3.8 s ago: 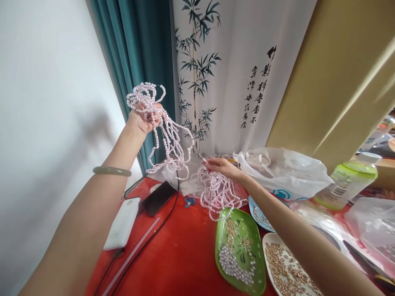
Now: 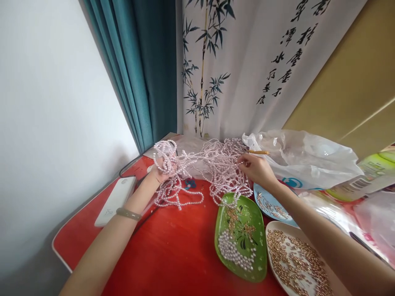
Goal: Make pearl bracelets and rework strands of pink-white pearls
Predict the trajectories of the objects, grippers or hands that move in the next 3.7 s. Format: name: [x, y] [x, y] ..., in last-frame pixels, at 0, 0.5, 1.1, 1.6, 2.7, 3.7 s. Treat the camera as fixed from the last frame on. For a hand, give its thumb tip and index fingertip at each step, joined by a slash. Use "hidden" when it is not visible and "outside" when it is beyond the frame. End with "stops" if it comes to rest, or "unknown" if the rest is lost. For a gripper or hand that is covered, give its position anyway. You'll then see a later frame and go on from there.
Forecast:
looped bundle of pink-white pearls: [171, 171] [163, 162] [162, 147] [147, 125] [65, 52] [75, 80]
single pink-white pearl strand: hidden hidden hidden [196, 146] [175, 120] [192, 141]
left hand: [170, 151]/[176, 152] [163, 143]/[163, 143] [159, 124]/[156, 127] [143, 103]/[137, 106] outside [36, 34]/[38, 46]
right hand: [244, 166]/[239, 164] [229, 150]/[223, 148] [198, 156]/[197, 158] [226, 171]/[218, 168] [228, 152]/[222, 152] [236, 134]/[234, 139]

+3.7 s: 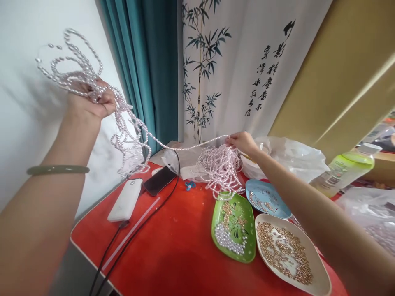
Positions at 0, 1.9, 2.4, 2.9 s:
looped bundle of pink-white pearls: [108, 103] hidden [169, 202] [171, 203]
single pink-white pearl strand: [191, 146] [300, 204] [295, 181] [304, 174]
right hand: [228, 140]/[227, 144] [293, 150]/[299, 156] [328, 125]/[336, 128] [385, 129]/[393, 128]

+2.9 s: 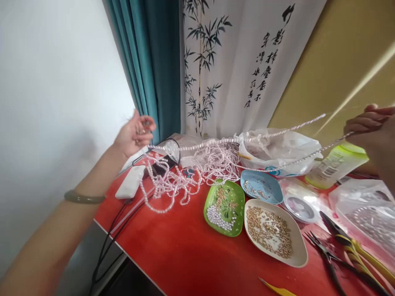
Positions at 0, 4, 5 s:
looped bundle of pink-white pearls: [168, 181] [170, 203] [199, 185]
single pink-white pearl strand: [296, 161] [242, 153] [246, 158]
left hand: [139, 108]/[152, 121] [204, 169]/[204, 176] [228, 151]/[229, 158]
right hand: [379, 114]/[383, 112] [271, 141]/[269, 134] [261, 140]/[257, 139]

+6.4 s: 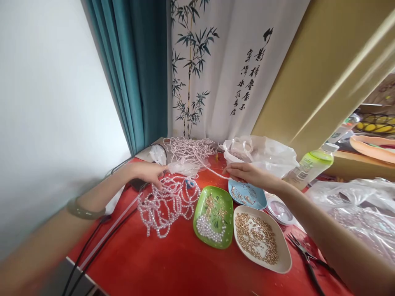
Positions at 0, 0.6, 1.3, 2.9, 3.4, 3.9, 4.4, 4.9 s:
single pink-white pearl strand: [216, 173] [239, 189] [224, 195] [231, 221] [228, 220] [222, 208] [220, 191] [230, 192]
left hand: [163, 189]/[172, 171] [169, 168]/[161, 163] [241, 228]/[233, 223] [236, 212]/[233, 210] [236, 212]/[233, 210] [232, 212]/[231, 212] [226, 199]/[223, 197] [247, 204]/[247, 203]
right hand: [227, 171]/[225, 177] [273, 232]/[275, 251] [239, 226]/[234, 226] unknown

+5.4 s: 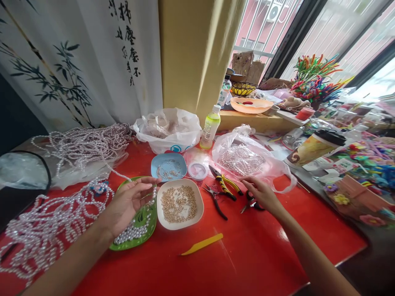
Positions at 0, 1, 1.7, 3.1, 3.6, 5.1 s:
single pink-white pearl strand: [131, 180] [131, 180] [121, 178] [123, 180] [115, 181] [109, 178]
yellow-handled pliers: [225, 182] [221, 180] [179, 204] [163, 196] [164, 191] hidden
left hand: [152, 186]/[155, 180] [152, 185]/[154, 176] [156, 184]/[151, 180] [155, 187]/[159, 195] [156, 186]/[161, 193] [123, 164]/[124, 173]
right hand: [244, 182]/[240, 182] [219, 186]/[223, 185] [183, 209]/[172, 212] [169, 199]/[163, 199] [172, 198]/[165, 198] [193, 172]/[194, 173]

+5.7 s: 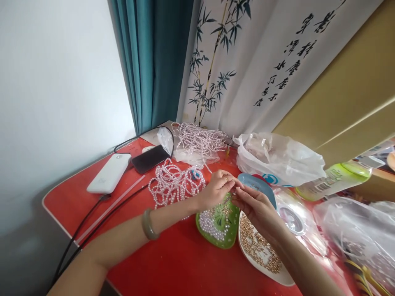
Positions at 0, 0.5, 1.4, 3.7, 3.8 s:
looped bundle of pink-white pearls: [175, 184] [171, 189] [167, 193] stops
single pink-white pearl strand: [225, 181] [236, 189] [229, 185] [379, 211] outside
left hand: [235, 181]/[242, 188] [173, 182]/[191, 177] [270, 164]/[269, 172] [277, 194]/[292, 190] [277, 196]/[299, 191]
right hand: [236, 189]/[231, 185] [271, 190]/[265, 186] unknown

